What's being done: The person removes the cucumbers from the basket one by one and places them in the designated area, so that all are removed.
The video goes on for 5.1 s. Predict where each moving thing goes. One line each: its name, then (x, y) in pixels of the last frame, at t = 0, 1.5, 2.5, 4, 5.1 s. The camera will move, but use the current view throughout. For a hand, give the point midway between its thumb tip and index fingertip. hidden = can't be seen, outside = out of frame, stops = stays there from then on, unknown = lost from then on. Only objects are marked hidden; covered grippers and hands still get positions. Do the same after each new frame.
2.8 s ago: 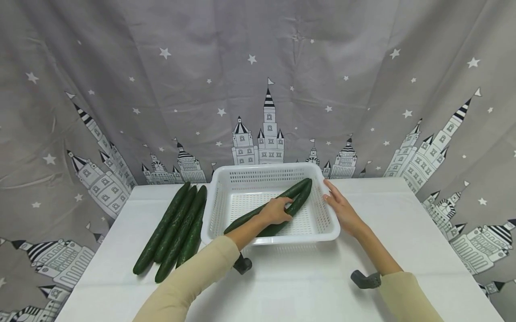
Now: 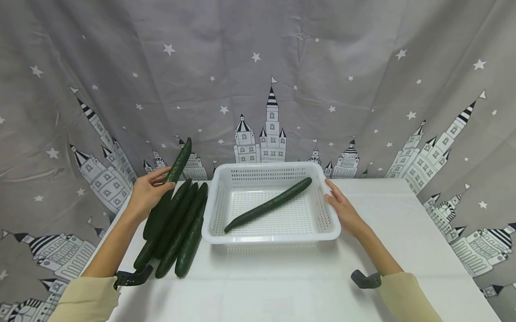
thick dark green cucumber: (168, 188) (153, 217) (152, 222) stops
left hand: (164, 175) (150, 204) (150, 209) (162, 184) (252, 190)

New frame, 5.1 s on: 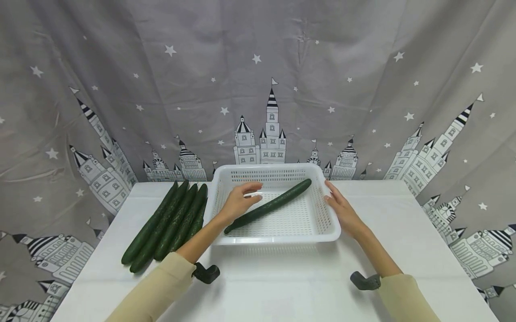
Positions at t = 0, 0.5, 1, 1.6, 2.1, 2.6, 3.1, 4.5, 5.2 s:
slender curved green cucumber: (268, 207) (268, 207) (269, 205) (269, 205) (269, 200) (261, 187) (238, 170) (147, 197) (135, 215)
left hand: (252, 190) (268, 194) (271, 198) (270, 200) (270, 194) (264, 179) (239, 157) (149, 178) (137, 196)

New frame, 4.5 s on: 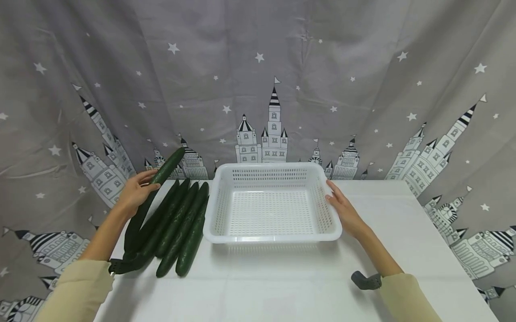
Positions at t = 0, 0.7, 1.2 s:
slender curved green cucumber: (148, 195) (136, 213) (135, 220)
left hand: (150, 176) (138, 194) (139, 200)

